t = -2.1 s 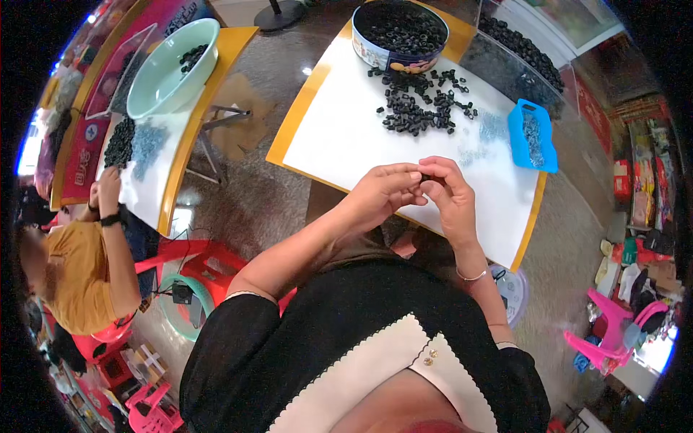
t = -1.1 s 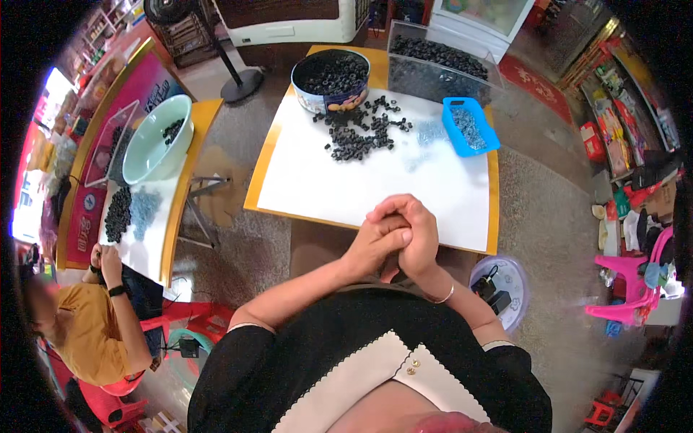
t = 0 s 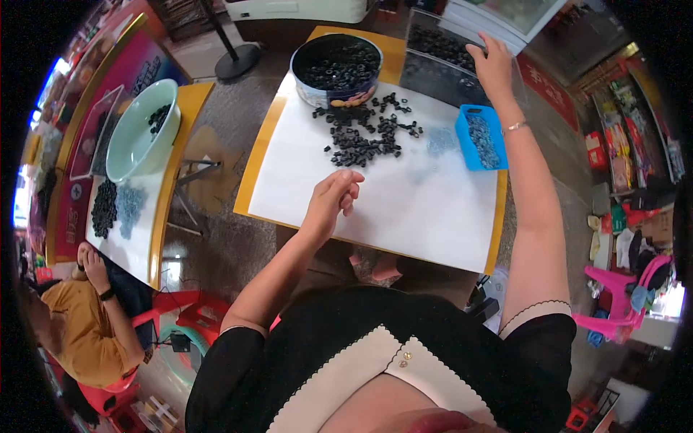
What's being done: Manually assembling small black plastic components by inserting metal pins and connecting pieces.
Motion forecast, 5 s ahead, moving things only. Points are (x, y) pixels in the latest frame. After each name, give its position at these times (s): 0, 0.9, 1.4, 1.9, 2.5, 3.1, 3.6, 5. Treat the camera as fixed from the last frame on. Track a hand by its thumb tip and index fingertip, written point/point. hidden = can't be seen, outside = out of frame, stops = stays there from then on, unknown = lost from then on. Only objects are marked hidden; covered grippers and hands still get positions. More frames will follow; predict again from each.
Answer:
round black plastic housing: hidden hidden (356, 156) (371, 192) (355, 192) (360, 197) (361, 198) (325, 181)
left hand: (348, 172)/(361, 181) (345, 174)/(347, 176) (344, 168)/(352, 160) (363, 189)/(370, 186) (355, 196)/(355, 190) (362, 203)/(361, 195) (362, 202)/(362, 193) (320, 184)/(326, 176)
right hand: (473, 44)/(479, 33) (347, 73)/(339, 64) (367, 156)/(360, 133) (382, 197)/(380, 184) (428, 187)/(430, 183) (421, 189)/(427, 183) (429, 194)/(429, 189) (365, 167)/(371, 164)

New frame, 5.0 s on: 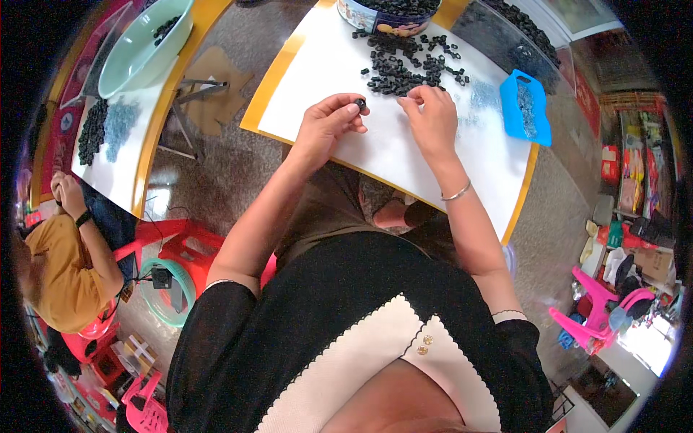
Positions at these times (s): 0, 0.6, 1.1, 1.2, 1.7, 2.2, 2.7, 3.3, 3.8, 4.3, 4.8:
round black plastic housing: (361, 104) (372, 109) (386, 121) (386, 122) (388, 129) (386, 138) (391, 149) (389, 156) hidden hidden hidden
small black plastic insert: hidden (405, 109) (403, 120) (402, 122) (399, 129) (392, 139) (398, 148) (393, 156) hidden hidden hidden
left hand: (354, 106)/(362, 99) (364, 111)/(373, 104) (378, 123)/(389, 114) (377, 123)/(388, 115) (380, 125)/(391, 126) (379, 131)/(388, 135) (385, 143)/(392, 146) (388, 149)/(396, 151) (400, 145)/(407, 149) (401, 145)/(408, 145) (395, 141)/(400, 146)
right hand: (406, 100)/(412, 99) (410, 114)/(404, 103) (409, 126)/(406, 115) (408, 127)/(405, 116) (408, 134)/(405, 124) (404, 142)/(398, 133) (404, 153)/(402, 141) (404, 159)/(401, 151) (404, 155)/(401, 145) (399, 154)/(398, 144) (399, 153)/(397, 140)

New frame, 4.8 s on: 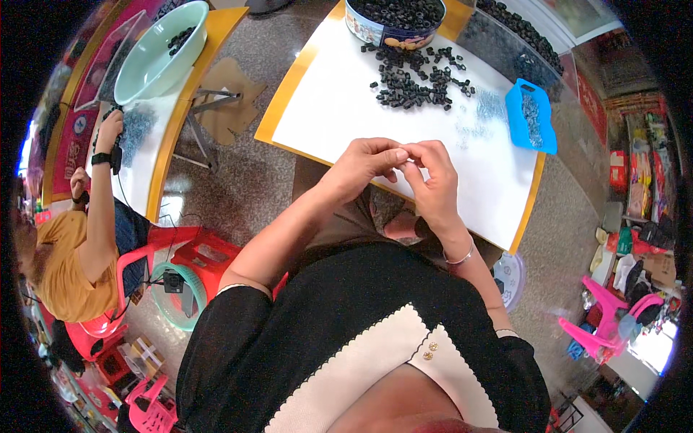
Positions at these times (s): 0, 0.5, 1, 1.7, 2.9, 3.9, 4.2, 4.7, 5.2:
round black plastic housing: hidden hidden hidden hidden hidden (417, 78) (404, 116) (375, 119) (363, 109)
left hand: (404, 151)/(409, 156) (398, 151)/(406, 150) (398, 148)/(406, 151) (406, 159)/(415, 167) (371, 120)/(375, 120) (378, 126)/(381, 124) (377, 112)/(383, 113) (370, 115)/(379, 115) (354, 105)/(368, 102)
right hand: (407, 163)/(405, 151) (413, 159)/(412, 149) (414, 159)/(413, 148) (413, 157)/(396, 141) (482, 16)/(485, 10) (418, 86)/(417, 73) (407, 126)/(404, 114) (420, 106)/(419, 97) (413, 116)/(412, 113)

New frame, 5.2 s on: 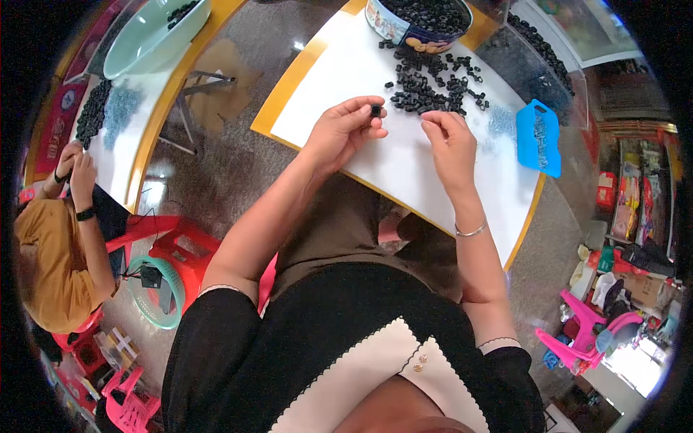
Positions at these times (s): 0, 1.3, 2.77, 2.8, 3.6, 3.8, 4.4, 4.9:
round black plastic housing: (376, 110) (367, 108) (400, 154) (400, 154) (391, 138) (374, 119) (373, 118) (398, 149)
small black plastic insert: hidden hidden hidden hidden hidden hidden (399, 105) (409, 154)
left hand: (367, 105)/(382, 103) (358, 105)/(371, 98) (393, 150)/(404, 145) (394, 150)/(404, 145) (383, 141)/(395, 136) (365, 119)/(376, 112) (363, 118)/(376, 110) (391, 146)/(402, 140)
right hand: (428, 124)/(426, 120) (480, 166)/(481, 166) (415, 161)/(415, 154) (413, 160)/(413, 154) (397, 142)/(400, 135) (405, 89)/(405, 82) (402, 111)/(403, 103) (413, 160)/(411, 148)

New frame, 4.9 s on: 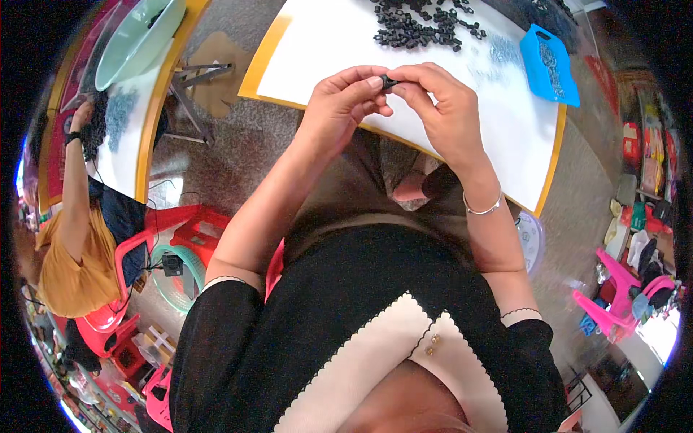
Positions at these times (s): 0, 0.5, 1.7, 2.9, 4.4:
round black plastic housing: (386, 82) (386, 101) (400, 97) (405, 103) hidden
small black plastic insert: (395, 82) hidden (415, 98) hidden hidden
left hand: (376, 79)/(388, 73) (378, 88)/(390, 86) (390, 91)/(404, 90) (397, 98)/(407, 97) (419, 123)/(429, 125)
right hand: (402, 87)/(396, 75) (403, 102)/(393, 91) (421, 106)/(423, 98) (414, 107)/(413, 99) (427, 135)/(426, 110)

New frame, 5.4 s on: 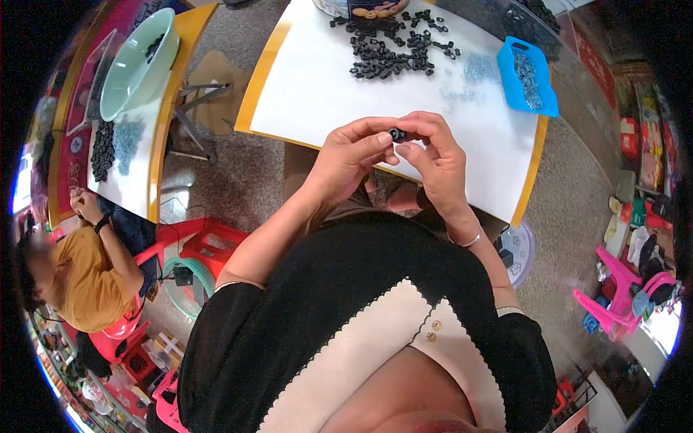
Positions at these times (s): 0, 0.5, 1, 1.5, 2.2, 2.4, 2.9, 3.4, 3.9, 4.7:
round black plastic housing: hidden hidden hidden hidden outside (389, 56) (408, 111) (386, 118) (389, 120) (401, 130)
left hand: (387, 135)/(397, 125) (380, 138)/(385, 127) (352, 96)/(362, 92) (366, 107)/(371, 105) (360, 99)/(368, 98) (365, 78)/(378, 78) (403, 115)/(408, 104) (382, 123)/(386, 112) (387, 123)/(390, 114) (397, 133)/(403, 125)
right hand: (402, 147)/(403, 127) (403, 144)/(402, 133) outside outside (383, 3)/outside (397, 65)/(395, 45) (416, 124)/(414, 103) (463, 127)/(466, 122) (455, 111)/(456, 105) (414, 133)/(414, 127)

